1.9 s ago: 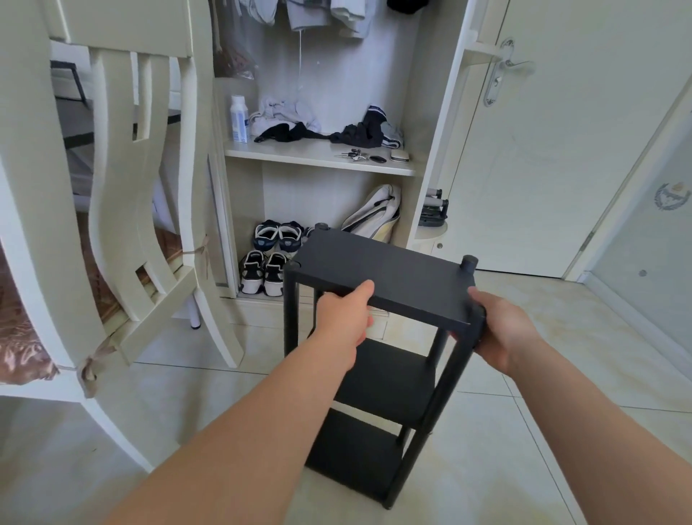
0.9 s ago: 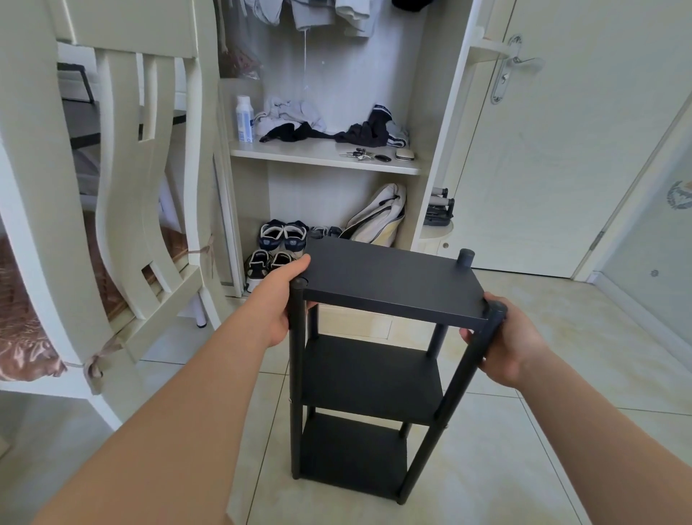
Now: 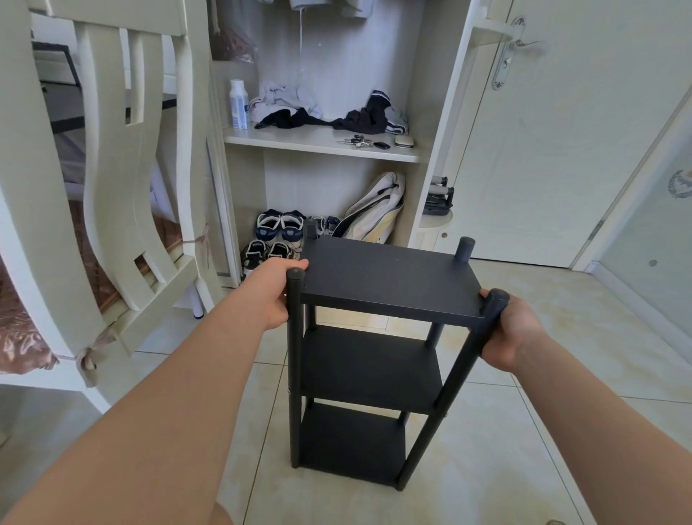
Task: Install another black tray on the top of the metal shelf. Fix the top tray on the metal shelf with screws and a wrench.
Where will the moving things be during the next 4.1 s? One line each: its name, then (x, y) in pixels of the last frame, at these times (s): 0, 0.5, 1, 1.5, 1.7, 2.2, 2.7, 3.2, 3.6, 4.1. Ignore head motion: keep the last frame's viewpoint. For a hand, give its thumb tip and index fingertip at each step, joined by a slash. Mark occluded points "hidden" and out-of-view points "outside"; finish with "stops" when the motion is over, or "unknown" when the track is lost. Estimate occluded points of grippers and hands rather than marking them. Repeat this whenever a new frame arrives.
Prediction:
black rectangular tray: (389, 277) (388, 280) (387, 280) (385, 281) (385, 281) (416, 270) (504, 288) (494, 384) (485, 395) (486, 396)
black metal shelf frame: (367, 369) (367, 369) (367, 369) (367, 369) (367, 369) (369, 364) (416, 362) (383, 379) (380, 384) (381, 388)
left hand: (310, 266)/(314, 268) (308, 269)/(316, 275) (306, 273)/(314, 276) (289, 275)/(308, 283) (277, 349)/(303, 323) (343, 318)/(335, 328) (465, 312)/(444, 319) (479, 383)/(462, 379) (473, 417)/(459, 406) (456, 410)/(441, 410)
right hand: (475, 298)/(473, 299) (475, 301)/(468, 299) (472, 300)/(467, 298) (494, 288)/(479, 293) (482, 261)/(484, 250) (400, 296)/(405, 261) (522, 346)/(536, 315) (506, 440)/(505, 408) (489, 459)/(496, 425) (518, 430)/(515, 400)

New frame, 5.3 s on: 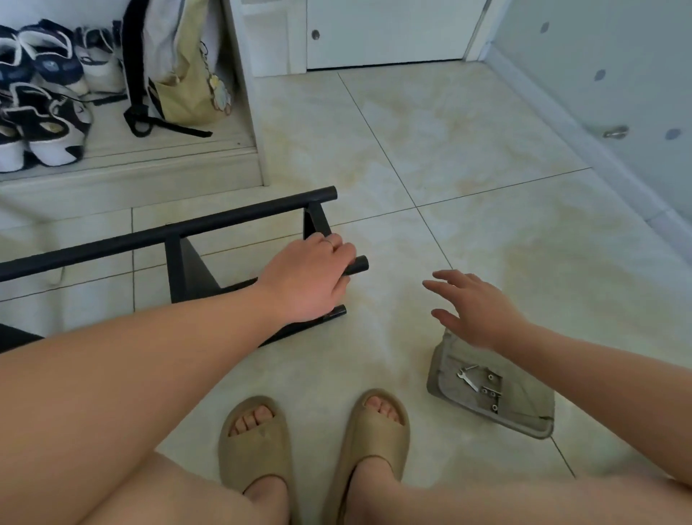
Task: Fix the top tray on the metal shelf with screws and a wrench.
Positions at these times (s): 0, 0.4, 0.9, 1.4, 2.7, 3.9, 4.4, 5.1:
black rectangular tray: (316, 227) (322, 250) stops
silver screw: (469, 368) (469, 368) (470, 370) (473, 353) (362, 260) (340, 277) stops
left hand: (350, 271)/(348, 256) (434, 360)/(448, 342) (435, 380)/(438, 382) (423, 368)/(438, 365) (300, 273)/(298, 282) (335, 261)/(328, 277) (333, 257)/(329, 272) (333, 257)/(331, 269)
right hand: (432, 310)/(422, 280) (495, 364)/(488, 357) (475, 373)/(471, 368) (472, 360)/(480, 361) (373, 264)/(366, 263) (351, 286)/(350, 288) (348, 281)/(348, 284) (343, 273)/(349, 265)

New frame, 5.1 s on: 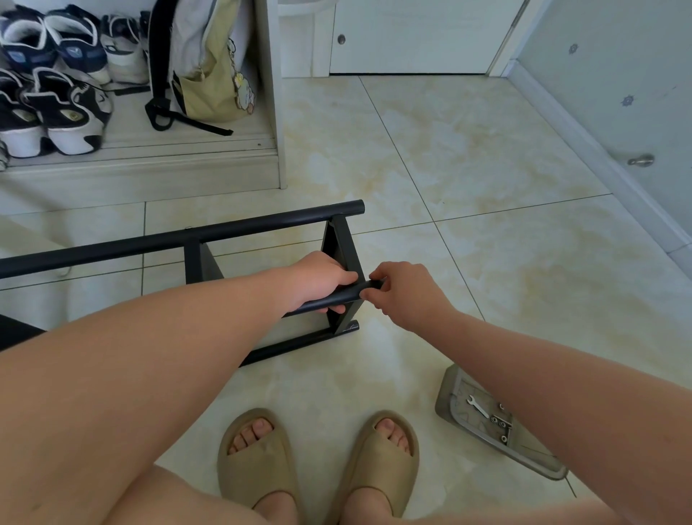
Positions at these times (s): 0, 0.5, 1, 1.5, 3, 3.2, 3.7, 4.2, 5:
black metal shelf frame: (201, 271) (201, 271) (201, 271) (201, 271) (201, 271) (201, 271) (201, 271) (201, 271) (212, 287)
small metal nut: hidden hidden hidden hidden (486, 314) (427, 276) (335, 251) hidden hidden
left hand: (356, 274)/(353, 286) (354, 252)/(343, 242) (471, 351)/(475, 332) (450, 413)/(460, 402) (427, 319)/(426, 335) (374, 253)/(385, 285) (265, 296)/(300, 285) (298, 283)/(315, 285) (314, 341)/(325, 356)
right hand: (366, 291)/(371, 283) (398, 317)/(397, 279) (511, 376)/(505, 334) (511, 409)/(496, 394) (493, 315)/(488, 320) (435, 273)/(431, 281) (344, 257)/(333, 255) (357, 293)/(345, 251) (367, 359)/(348, 269)

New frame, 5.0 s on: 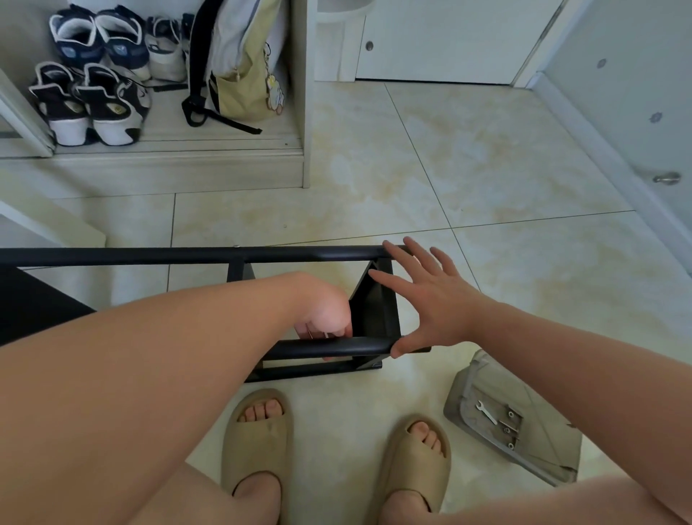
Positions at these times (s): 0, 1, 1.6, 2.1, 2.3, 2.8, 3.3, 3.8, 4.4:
black metal shelf frame: (239, 276) (254, 279) stops
left hand: (334, 333)/(344, 348) (380, 333)/(383, 333) (378, 338)/(385, 339) (376, 336)/(384, 338) (374, 332)/(389, 332) (373, 336)/(384, 341) (378, 333)/(380, 335) (381, 332)/(386, 334) (382, 332)/(390, 335)
right hand: (385, 353)/(371, 267) (388, 357)/(383, 252) stops

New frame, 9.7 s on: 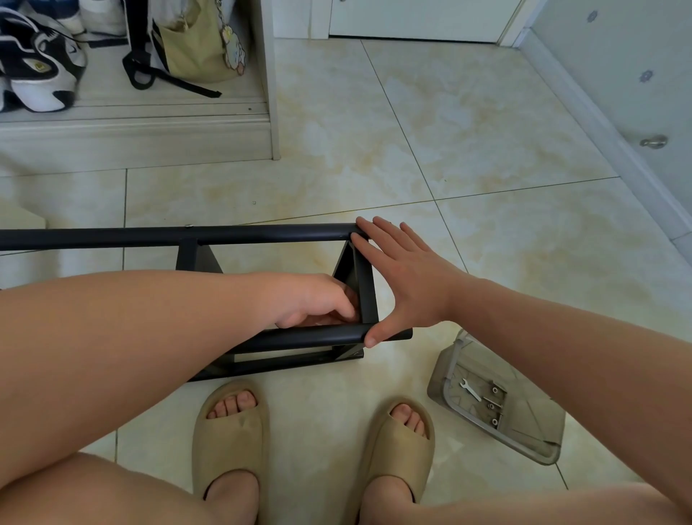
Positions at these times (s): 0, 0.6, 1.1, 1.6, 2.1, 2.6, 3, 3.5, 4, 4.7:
left hand: (351, 319)/(365, 317) (353, 319)/(365, 317) (362, 320)/(367, 320) (350, 322)/(364, 318) (355, 321)/(364, 321) (348, 325)/(362, 320) (359, 325)/(365, 324) (359, 325)/(364, 326) (353, 324)/(363, 323) (360, 325)/(364, 332)

